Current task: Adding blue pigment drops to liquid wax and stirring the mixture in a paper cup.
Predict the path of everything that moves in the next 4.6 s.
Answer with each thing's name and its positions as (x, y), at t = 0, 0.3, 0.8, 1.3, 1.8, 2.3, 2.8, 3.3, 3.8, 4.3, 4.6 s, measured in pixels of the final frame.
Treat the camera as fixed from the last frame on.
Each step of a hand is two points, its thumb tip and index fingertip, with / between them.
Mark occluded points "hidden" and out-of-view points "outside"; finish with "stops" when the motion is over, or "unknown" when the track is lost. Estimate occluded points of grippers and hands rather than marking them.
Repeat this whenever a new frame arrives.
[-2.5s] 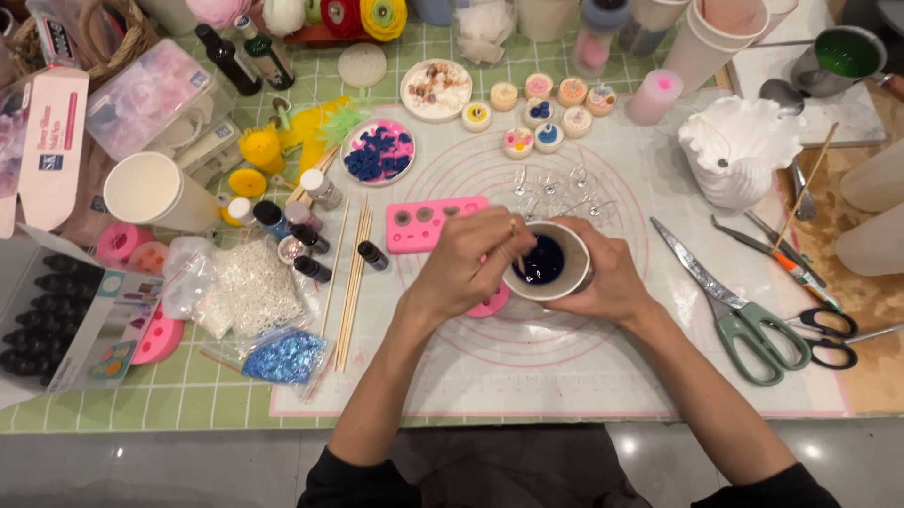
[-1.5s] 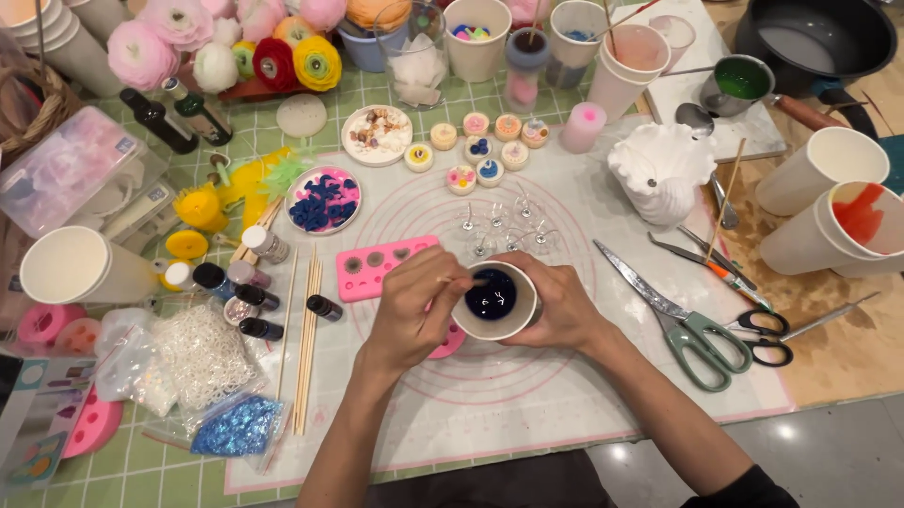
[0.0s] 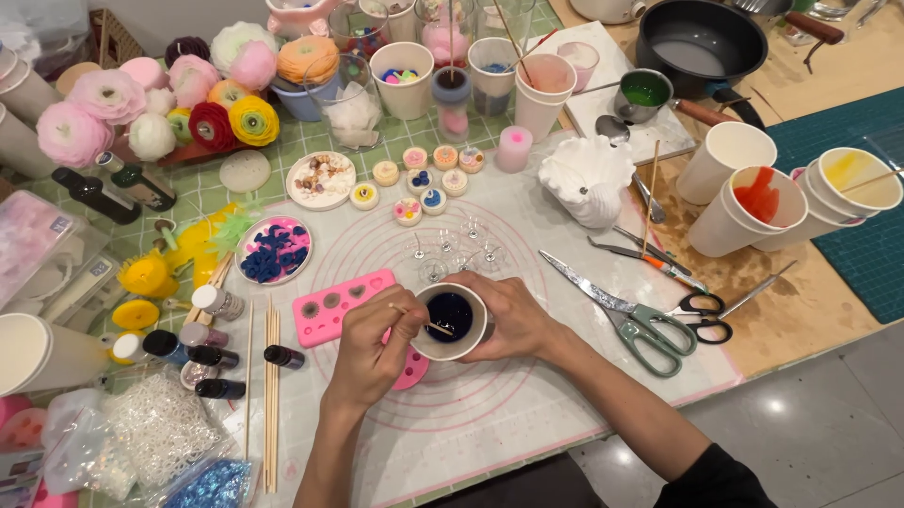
wooden stirring stick: (418, 319) (415, 317) (404, 308) (406, 305) (400, 310) (409, 301) (398, 312) (403, 307) (408, 318) (403, 307) (407, 309)
left hand: (421, 310)/(419, 325) (418, 309)/(413, 323) (404, 298)/(405, 311) (416, 300)/(412, 310) (408, 301)/(403, 316) (413, 295)/(413, 304) (406, 301)/(400, 317) (406, 299)/(402, 311) (414, 306)/(410, 317) (405, 298)/(403, 312) (413, 304)/(409, 315)

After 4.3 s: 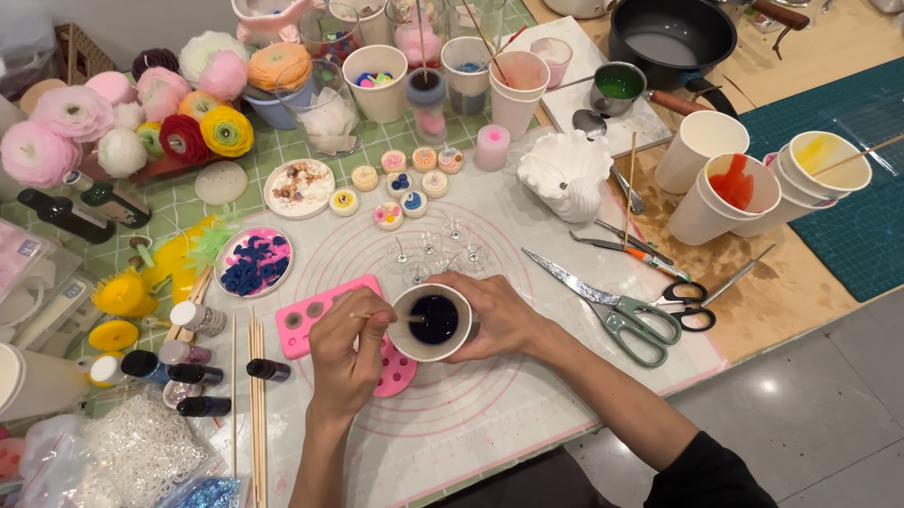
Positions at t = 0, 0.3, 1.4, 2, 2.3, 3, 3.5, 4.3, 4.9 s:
paper cup of dark blue wax: (431, 323) (432, 325) (434, 326) (441, 322) (442, 317) (451, 302) (457, 297) (448, 305) (444, 309)
wooden stirring stick: (387, 316) (391, 318) (392, 319) (403, 311) (394, 310) (395, 307) (362, 300) (411, 310) (398, 300)
left hand: (389, 307)/(388, 321) (397, 313)/(394, 324) (396, 309)/(393, 322) (400, 306)/(399, 317) (405, 306)/(401, 315) (389, 295)/(399, 311) (324, 300)/(359, 302) (417, 299)/(413, 307) (397, 290)/(400, 296)
right hand: (442, 358)/(427, 287) (444, 358)/(427, 287) (445, 360)/(428, 291) (450, 356)/(432, 285) (452, 352)/(433, 282) (440, 333)/(444, 271) (438, 319)/(459, 262) (435, 341)/(441, 272) (434, 345)/(434, 281)

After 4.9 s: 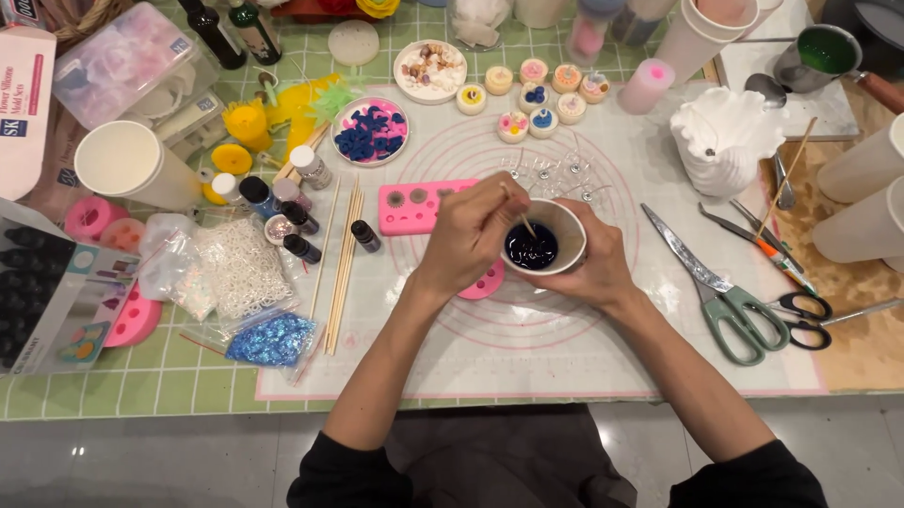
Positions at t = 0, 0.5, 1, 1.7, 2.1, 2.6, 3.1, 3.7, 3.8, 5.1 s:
wooden stirring stick: (518, 209) (512, 210) (467, 167) (474, 159) (470, 160) (471, 160) (456, 156) (468, 160) (473, 162) (542, 245)
crumpled white tissue with blue stains: hidden (543, 294) (605, 237) (593, 234) (594, 233) (603, 223) (613, 219) (587, 233) (589, 233) hidden
left hand: (522, 199)/(519, 206) (521, 189)/(518, 203) (386, 136)/(424, 159) (377, 138)/(416, 158) (377, 139)/(417, 160) (392, 148)/(425, 163) (359, 139)/(396, 153) (392, 149)/(424, 162) (399, 155)/(431, 167) (543, 220)/(534, 226)
right hand: (520, 269)/(545, 205) (557, 284)/(573, 188) (612, 239)/(611, 214) (606, 237)/(601, 206) (607, 233)/(606, 207) (611, 233)/(598, 199) (622, 222)/(608, 189) (593, 226)/(580, 207) (590, 224)/(579, 205) (527, 294)/(554, 218)

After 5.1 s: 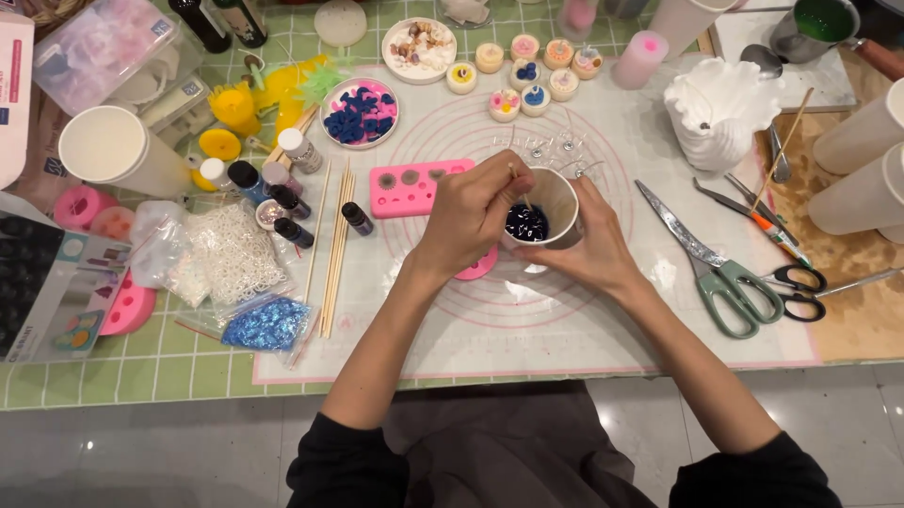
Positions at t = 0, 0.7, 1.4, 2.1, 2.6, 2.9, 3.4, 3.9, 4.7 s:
paper cup of dark blue wax: (540, 209) (528, 248) (546, 225) (529, 238) stops
wooden stirring stick: (520, 190) (490, 239) (471, 186) stops
crumpled white tissue with blue stains: hidden hidden hidden hidden (525, 243) (528, 243) (545, 253) (576, 257) (634, 181)
small blue pigment bottle: (299, 236) (299, 236) (299, 236) (384, 235) (473, 265) (476, 242) (492, 232) (488, 249) (485, 218)
black bottle cap: (284, 226) (284, 226) (284, 226) (360, 219) (481, 236) (494, 225) (508, 227) (516, 233) (599, 158)
left hand: (529, 180)/(521, 187) (504, 234)/(497, 238) (375, 223)/(361, 206) (362, 259)/(368, 220) (458, 292)/(475, 256) (477, 267)/(479, 243) (470, 258)/(490, 252) (465, 248)/(507, 270) (494, 245)/(497, 216)
right hand: (518, 259)/(543, 182) (520, 277)/(528, 215) (515, 272)/(545, 211) (574, 240)/(567, 213) (481, 257)/(470, 232) (488, 249)/(485, 228) (506, 269)/(481, 221) (525, 263)/(503, 256) (583, 181)/(590, 151)

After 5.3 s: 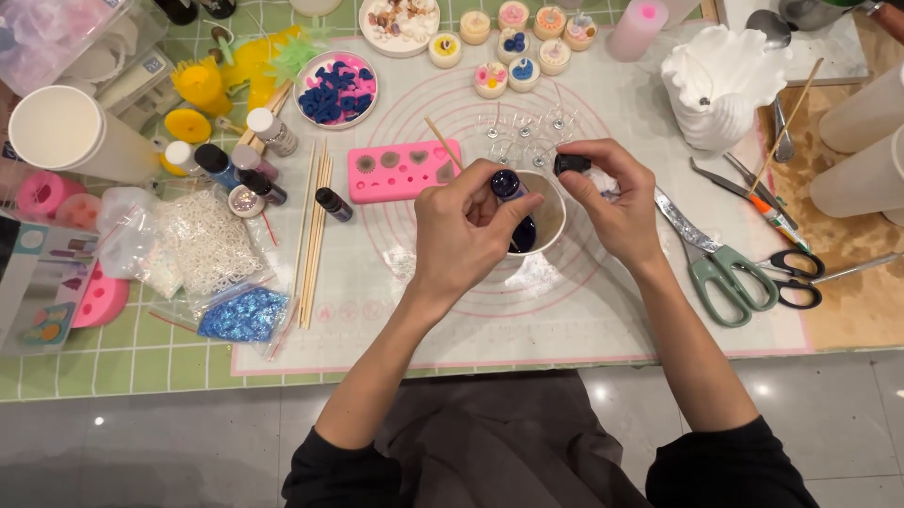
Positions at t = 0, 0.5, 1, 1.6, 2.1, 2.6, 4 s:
crumpled white tissue with blue stains: (605, 183) (604, 188) (604, 190) (605, 191) (605, 190) (606, 190) (585, 211)
small blue pigment bottle: (507, 186) (506, 186) (506, 185) (500, 181) (499, 180) (496, 178) (477, 203)
black bottle cap: (572, 164) (574, 170) (574, 173) (576, 173) (576, 173) (577, 173) (533, 200)
left hand: (537, 199)/(510, 192) (532, 193)/(507, 190) (530, 192)/(506, 191) (526, 188)/(503, 189) (524, 187)/(505, 189) (523, 186)/(506, 182) (480, 206)/(490, 185)
right hand: (562, 175)/(565, 151) (564, 184)/(566, 158) (563, 186)/(565, 161) (565, 184)/(568, 160) (566, 184)/(569, 160) (568, 184)/(571, 161) (539, 213)/(537, 179)

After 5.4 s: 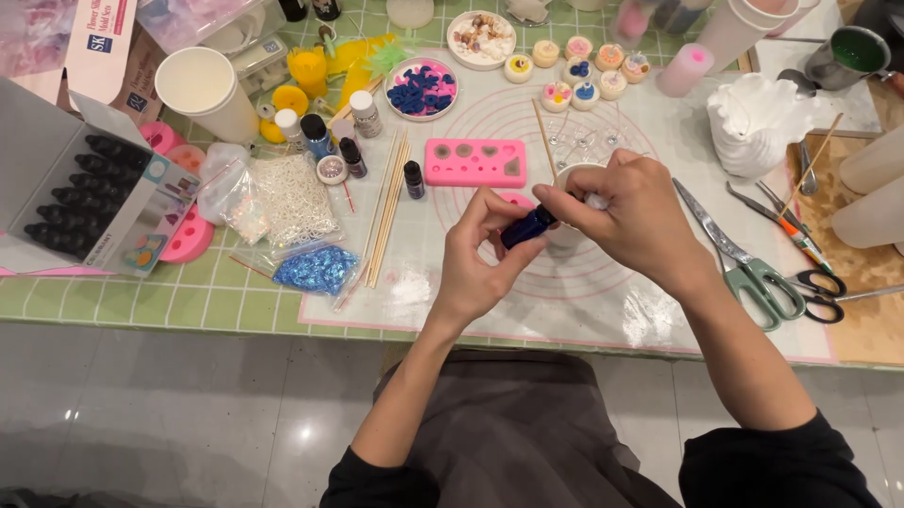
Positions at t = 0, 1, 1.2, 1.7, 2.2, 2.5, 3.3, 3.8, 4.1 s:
paper cup of dark blue wax: (576, 206) (583, 199) (584, 203) (578, 228) (577, 238) stops
wooden stirring stick: (548, 155) (548, 155) (548, 155) (530, 201) (544, 224) (534, 235) (537, 239) (542, 231) (551, 226)
small blue pigment bottle: (521, 230) (350, 194) (352, 194) (365, 196) stops
black bottle cap: (547, 214) (346, 181) (348, 180) (358, 181) stops
left hand: (542, 241)/(518, 220) (374, 195)/(349, 182) (378, 196)/(339, 173) (547, 195)/(539, 176) (566, 223)/(561, 224) (555, 230)/(547, 230) (543, 228)/(533, 237) (553, 220)/(542, 231) (560, 214)/(552, 225)
right hand: (546, 199)/(561, 201) (558, 247)/(593, 153) (558, 237)/(582, 175) (560, 253)/(576, 201) (559, 261)/(580, 204) stops

